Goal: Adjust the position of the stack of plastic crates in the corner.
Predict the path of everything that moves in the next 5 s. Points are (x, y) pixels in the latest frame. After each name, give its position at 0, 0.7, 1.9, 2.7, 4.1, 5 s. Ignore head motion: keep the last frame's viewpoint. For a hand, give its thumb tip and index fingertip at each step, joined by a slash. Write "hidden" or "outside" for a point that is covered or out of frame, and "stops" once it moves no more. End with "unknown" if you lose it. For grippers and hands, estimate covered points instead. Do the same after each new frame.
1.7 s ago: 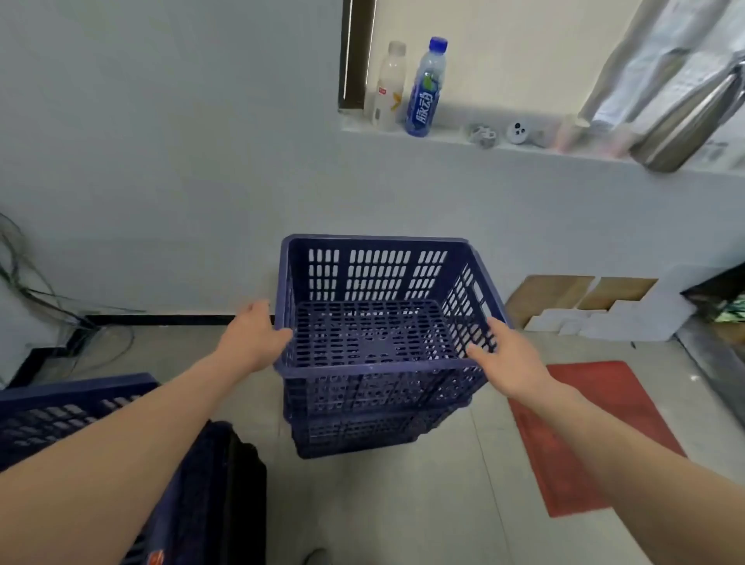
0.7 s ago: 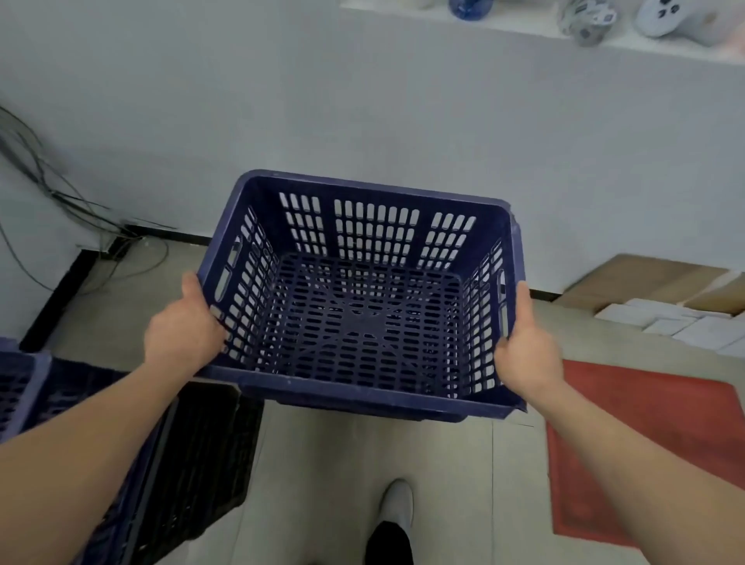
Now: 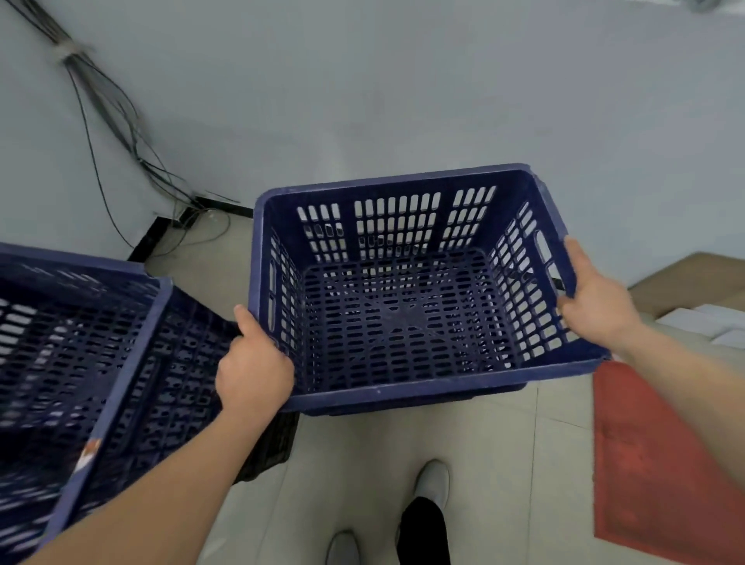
stack of blue plastic crates: (407, 297) (409, 350) (372, 392) (374, 449) (365, 462) (346, 525)
left hand: (269, 352)/(229, 307) (254, 341)/(231, 289) (200, 476)/(177, 410) (190, 463)/(182, 397) (179, 494)/(159, 427) outside
right hand: (556, 295)/(566, 236) (570, 433)/(603, 369) (541, 413)/(550, 347) (553, 547)/(582, 477) (549, 549)/(578, 479) outside

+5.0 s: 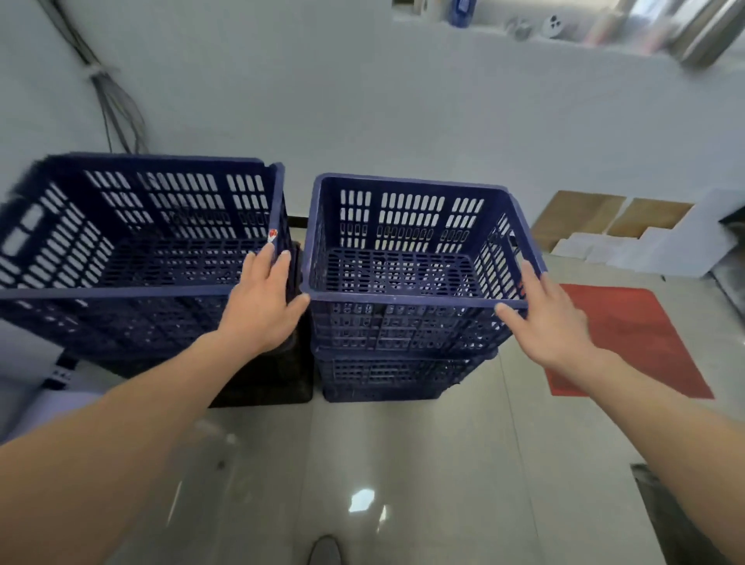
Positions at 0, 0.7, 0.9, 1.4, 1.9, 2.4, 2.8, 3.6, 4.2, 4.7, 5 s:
stack of black crates topped with a blue crate: (175, 280) (175, 280) (175, 280) (175, 280) (175, 280) (175, 280) (175, 280) (188, 309) (199, 314) (197, 315) (199, 322)
left hand: (306, 290)/(282, 247) (100, 375)/(38, 315) (45, 362)/outside outside outside outside (38, 352)/outside (95, 331)/(64, 330) (105, 333)/(96, 328) (106, 334)/(96, 328) (97, 348)/(87, 339)
right hand: (499, 302)/(524, 261) (432, 288)/(463, 223) (383, 279)/(418, 213) (257, 318)/(303, 262) (222, 326)/(269, 269) (231, 352)/(278, 300) (236, 356)/(286, 325) (248, 333)/(288, 313) (265, 339)/(295, 320) (267, 339)/(297, 320) (261, 354)/(292, 332)

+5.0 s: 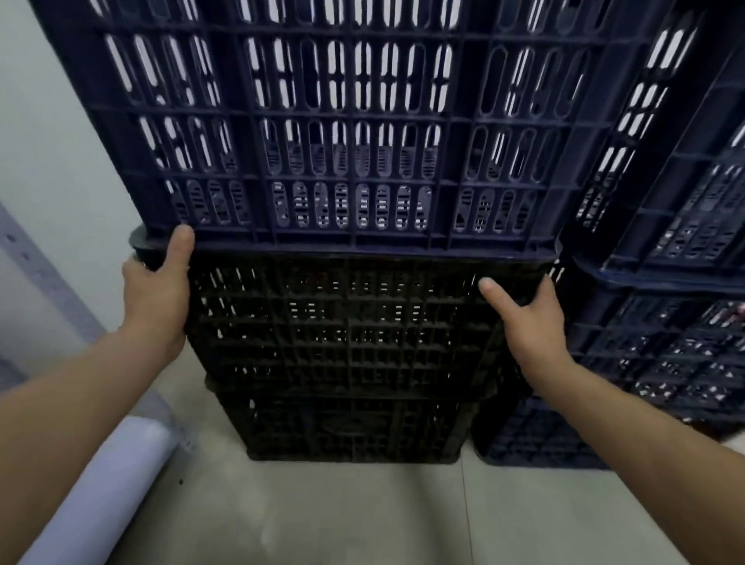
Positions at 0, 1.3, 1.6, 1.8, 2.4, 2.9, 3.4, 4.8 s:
stack of black crates topped with a blue crate: (347, 239) (328, 242) (300, 247) stops
left hand: (186, 223)/(163, 242) (158, 258)/(161, 293) unknown
right hand: (481, 278)/(522, 253) (480, 311)/(532, 290) (597, 271)/(638, 261) outside unknown

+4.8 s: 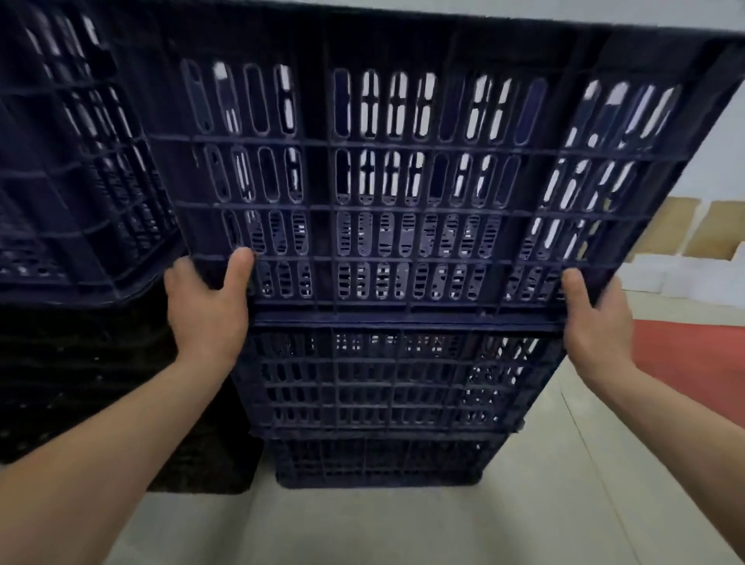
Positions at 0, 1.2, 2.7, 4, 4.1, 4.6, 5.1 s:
stack of blue plastic crates: (402, 280) (396, 313) (398, 314) (393, 320) (393, 320) (389, 325) (390, 329)
left hand: (243, 244)/(222, 259) (229, 301)/(204, 305) (283, 337)/(242, 316) (296, 419)/(263, 393) (296, 421)/(261, 392) (288, 418)/(257, 391) (286, 422)/(250, 395)
right hand: (570, 268)/(572, 270) (534, 349)/(532, 342) (493, 380)/(503, 385) (494, 386)/(506, 383) (493, 389)/(506, 386) (492, 401)/(505, 401) (494, 408)/(510, 407)

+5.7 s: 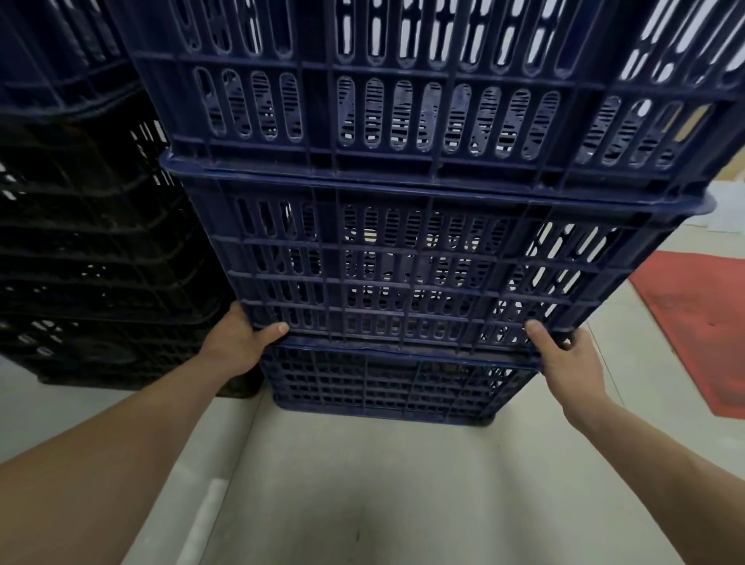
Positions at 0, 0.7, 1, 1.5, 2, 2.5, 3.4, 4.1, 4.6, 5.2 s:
stack of blue plastic crates: (407, 231) (263, 200) stops
stack of black crates topped with a blue crate: (99, 198) (99, 198) (99, 198) (99, 198) (99, 198) (99, 198) (99, 198) (99, 198) (99, 198) outside
left hand: (289, 321)/(248, 293) (237, 350)/(233, 319) (75, 341)/(68, 301) unknown
right hand: (528, 318)/(542, 328) (527, 326)/(569, 345) (474, 310)/(489, 312) unknown

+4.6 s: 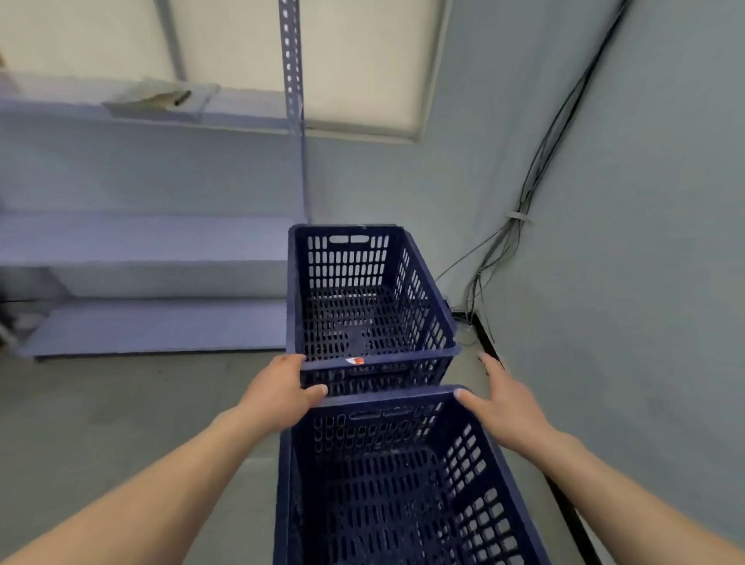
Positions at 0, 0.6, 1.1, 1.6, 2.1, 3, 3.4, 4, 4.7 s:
stack of black crates topped with a blue crate: (363, 315) (365, 322) (364, 322) (362, 320) (355, 318) (351, 311) (349, 305) (350, 299) (353, 305)
left hand: (326, 382)/(301, 350) (317, 347)/(299, 347) (291, 354)/(291, 347) (291, 346)/(293, 340) (282, 335)/(284, 328) (283, 317)/(285, 311) (281, 308)/(284, 303) (283, 304)/(285, 299) (311, 327)/(278, 319)
right hand: (454, 385)/(479, 346) (424, 338)/(434, 327) (433, 339)/(442, 318) (433, 336)/(441, 313) (422, 331)/(435, 308) (416, 316)/(427, 295) (414, 311)/(425, 292) (412, 306)/(426, 286) (403, 321)/(435, 294)

